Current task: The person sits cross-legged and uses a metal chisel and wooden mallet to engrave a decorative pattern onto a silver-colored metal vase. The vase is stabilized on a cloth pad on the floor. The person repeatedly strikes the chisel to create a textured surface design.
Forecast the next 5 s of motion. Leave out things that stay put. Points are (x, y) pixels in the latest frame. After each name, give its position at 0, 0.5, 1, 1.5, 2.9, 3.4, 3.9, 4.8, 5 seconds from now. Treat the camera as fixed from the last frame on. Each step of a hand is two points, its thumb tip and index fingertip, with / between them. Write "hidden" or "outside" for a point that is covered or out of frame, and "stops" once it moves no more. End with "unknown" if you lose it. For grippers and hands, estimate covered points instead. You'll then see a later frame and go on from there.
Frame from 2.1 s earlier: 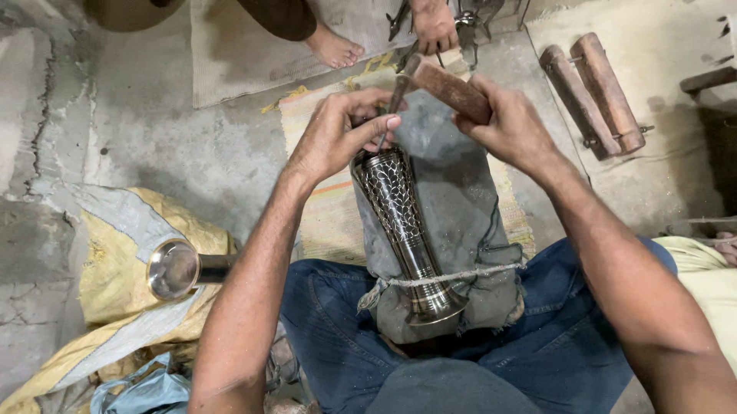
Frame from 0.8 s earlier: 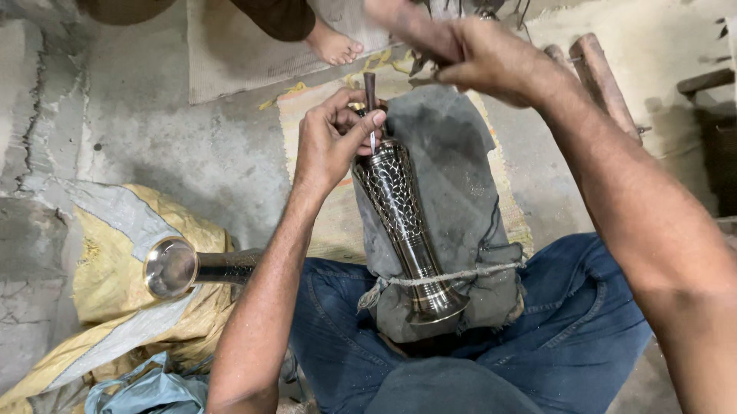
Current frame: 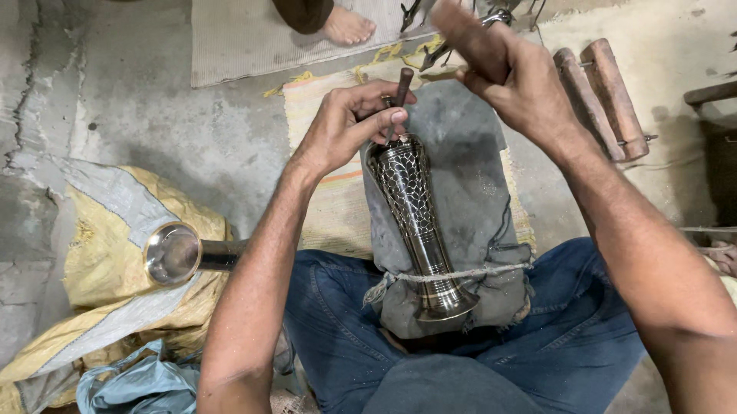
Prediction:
metal chisel: (397, 103) (389, 101) (381, 103) (394, 107) (378, 106) (382, 112) (323, 99) (407, 101) (411, 102)
wooden mallet stick: (474, 41) (441, 54) (427, 43) (450, 52) (423, 52) (442, 28) (387, 84) (466, 76) (482, 57)
left hand: (415, 106)/(423, 88) (410, 98)/(411, 78) (402, 98)/(398, 82) (406, 115)/(412, 92) (395, 101)/(397, 81) (397, 111)/(403, 86) (342, 90)/(340, 71) (426, 102)/(429, 84) (428, 112)/(430, 96)
right hand: (454, 77)/(467, 38) (460, 77)/(457, 37) (444, 73)/(448, 37) (468, 83)/(477, 49) (446, 71)/(452, 39) (438, 64)/(451, 40) (392, 133)/(411, 56) (463, 106)/(477, 59) (465, 94)/(478, 50)

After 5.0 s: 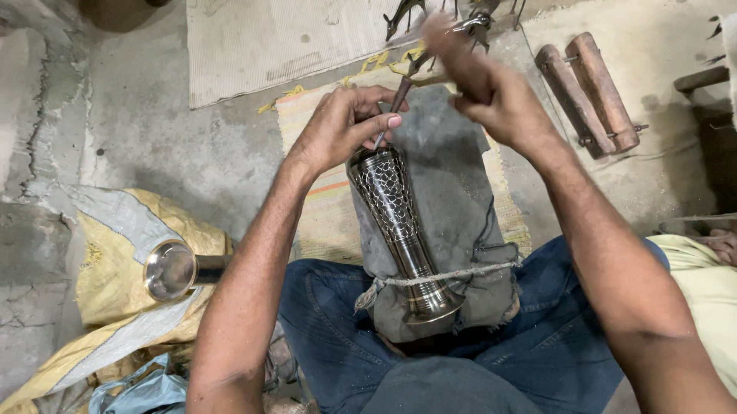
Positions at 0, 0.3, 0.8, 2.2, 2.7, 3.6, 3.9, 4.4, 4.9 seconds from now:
metal chisel: (393, 110) (390, 111) (374, 109) (384, 110) (374, 110) (381, 117) (368, 112) (372, 114) (361, 115)
wooden mallet stick: (461, 61) (450, 77) (432, 39) (447, 57) (442, 43) (429, 75) (442, 68) (434, 74) (406, 46)
left hand: (409, 118)/(411, 103) (405, 116)/(404, 99) (390, 108)/(384, 93) (401, 116)/(406, 97) (392, 109)/(393, 92) (391, 126)/(397, 108) (383, 120)/(387, 98) (388, 116)/(396, 94) (378, 109)/(380, 90)
right hand: (447, 98)/(457, 55) (449, 106)/(456, 72) (434, 91)/(437, 61) (448, 96)/(464, 68) (442, 89)/(443, 54) (452, 90)/(457, 51) (464, 87)/(473, 59) (455, 91)/(467, 60) (426, 84)/(421, 46)

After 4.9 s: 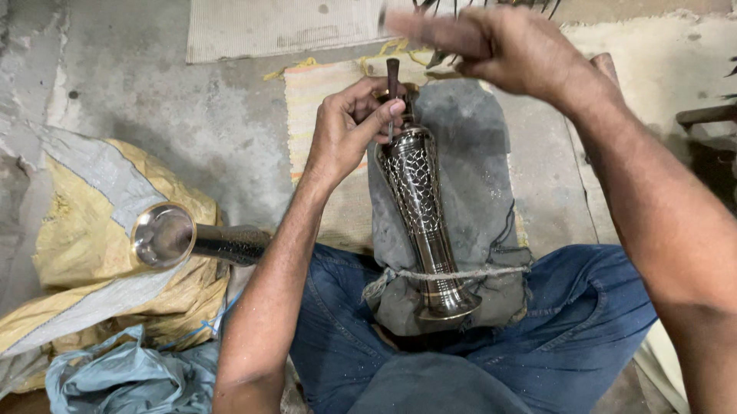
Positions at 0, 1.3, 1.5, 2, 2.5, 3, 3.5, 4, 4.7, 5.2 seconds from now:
metal chisel: (391, 97) (342, 91) (313, 115) (410, 90) (417, 97) (412, 97) (401, 94) (416, 98) (408, 93) (415, 102)
wooden mallet stick: (442, 33) (408, 58) (381, 106) (463, 87) (491, 74) (479, 56) (458, 34) (483, 61) (480, 69) (469, 71)
left hand: (412, 93)/(414, 73) (362, 90)/(363, 69) (330, 90)/(326, 81) (429, 92)/(428, 74) (436, 105)/(439, 91) (432, 100)/(432, 86) (424, 95)/(418, 79) (433, 105)/(434, 87) (427, 96)/(433, 79) (432, 104)/(436, 85)
right hand: (455, 76)/(457, 36) (411, 121)/(428, 49) (379, 163)/(395, 73) (435, 124)/(461, 76) (482, 106)/(504, 80) (472, 99)/(478, 59) (462, 82)/(459, 49) (474, 96)/(480, 60) (473, 101)/(494, 77) (479, 90)/(491, 57)

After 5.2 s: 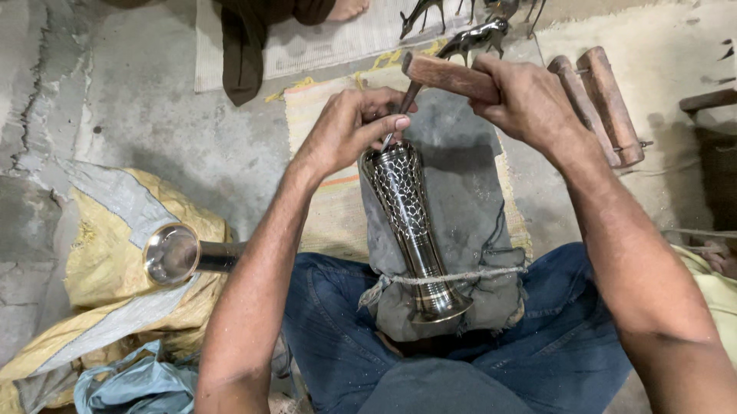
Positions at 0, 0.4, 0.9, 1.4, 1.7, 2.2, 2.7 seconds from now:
metal chisel: (401, 113) (385, 109) (391, 110) (386, 109) (391, 109) (378, 112) (370, 101)
wooden mallet stick: (455, 78) (430, 67) (442, 39) (450, 52) (462, 43) (428, 55) (436, 74)
left hand: (416, 114)/(420, 95) (404, 105)/(404, 88) (405, 116)/(408, 95) (406, 110)/(414, 90) (408, 112)/(416, 93) (393, 112)/(395, 91) (383, 99)/(386, 78)
right hand: (467, 96)/(475, 63) (447, 94)/(446, 59) (449, 91)/(450, 48) (457, 83)/(472, 56) (462, 85)/(476, 59) (440, 84)/(440, 47) (458, 91)/(466, 59)

